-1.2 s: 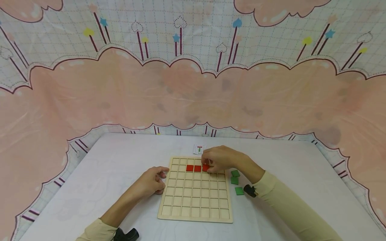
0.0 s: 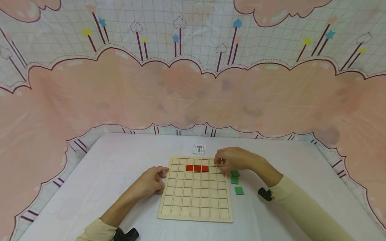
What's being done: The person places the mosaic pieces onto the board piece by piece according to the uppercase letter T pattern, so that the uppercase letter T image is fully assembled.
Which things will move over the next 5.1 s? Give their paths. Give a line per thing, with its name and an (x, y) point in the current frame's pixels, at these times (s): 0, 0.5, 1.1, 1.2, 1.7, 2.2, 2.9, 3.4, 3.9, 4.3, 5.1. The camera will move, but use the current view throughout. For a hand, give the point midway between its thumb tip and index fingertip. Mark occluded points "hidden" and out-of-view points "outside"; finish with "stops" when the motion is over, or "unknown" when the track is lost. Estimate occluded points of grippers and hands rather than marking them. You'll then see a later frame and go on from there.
green square mosaic tile: (235, 173) (235, 173) (235, 173) (235, 173) (235, 175) (236, 175) (236, 173) (231, 171) (224, 171) (218, 171) (210, 172)
right hand: (214, 168) (223, 169) (230, 173) (231, 173) (232, 174) (232, 175) (233, 174) (227, 173) (219, 173) (214, 173) (206, 174)

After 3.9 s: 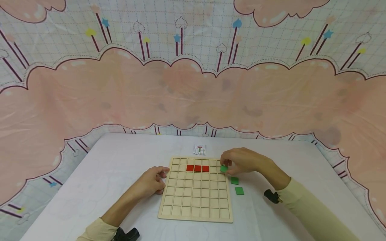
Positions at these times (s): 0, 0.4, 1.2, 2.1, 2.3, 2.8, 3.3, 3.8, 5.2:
green square mosaic tile: (224, 169) (219, 170) (210, 171) (201, 174) (200, 174) stops
right hand: (220, 171) (214, 171) (206, 173) (197, 175) (196, 175) (194, 175) (196, 174) (206, 171) (225, 175)

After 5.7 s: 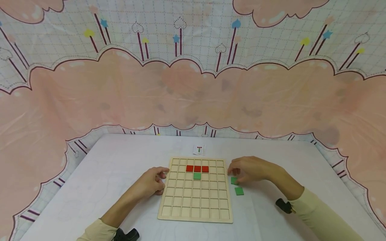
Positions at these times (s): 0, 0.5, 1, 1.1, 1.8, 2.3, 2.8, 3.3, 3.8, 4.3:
green square mosaic tile: (234, 181) (234, 180) (235, 180) (234, 180) (231, 176) (225, 175) (220, 175) (215, 176) (211, 176) (206, 178)
right hand: (228, 179) (231, 181) (231, 181) (231, 181) (227, 177) (221, 176) (215, 177) (211, 177) (206, 177) (202, 179)

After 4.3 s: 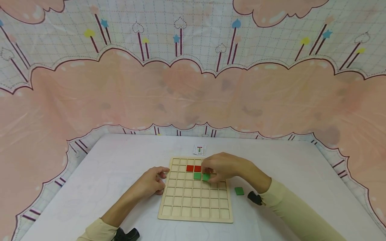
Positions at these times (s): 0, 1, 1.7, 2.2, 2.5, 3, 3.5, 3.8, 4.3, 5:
green square mosaic tile: (206, 177) (199, 182) stops
right hand: (202, 178) (195, 182) (194, 183) (201, 179) (208, 180) (219, 180) (226, 183) (229, 186) (235, 191) (236, 191)

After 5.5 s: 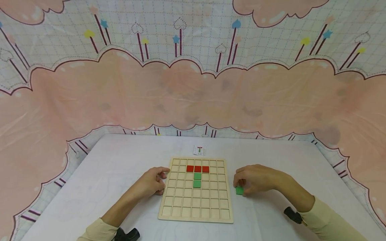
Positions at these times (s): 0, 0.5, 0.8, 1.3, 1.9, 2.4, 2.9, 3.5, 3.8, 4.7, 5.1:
green square mosaic tile: (239, 191) (239, 191) (239, 191) (237, 190) (232, 187) (226, 186) (219, 185) (211, 186) (208, 188) (199, 192) (197, 192)
right hand: (236, 190) (236, 191) (235, 192) (234, 191) (228, 188) (222, 187) (215, 186) (207, 187) (204, 188) (197, 192) (194, 193)

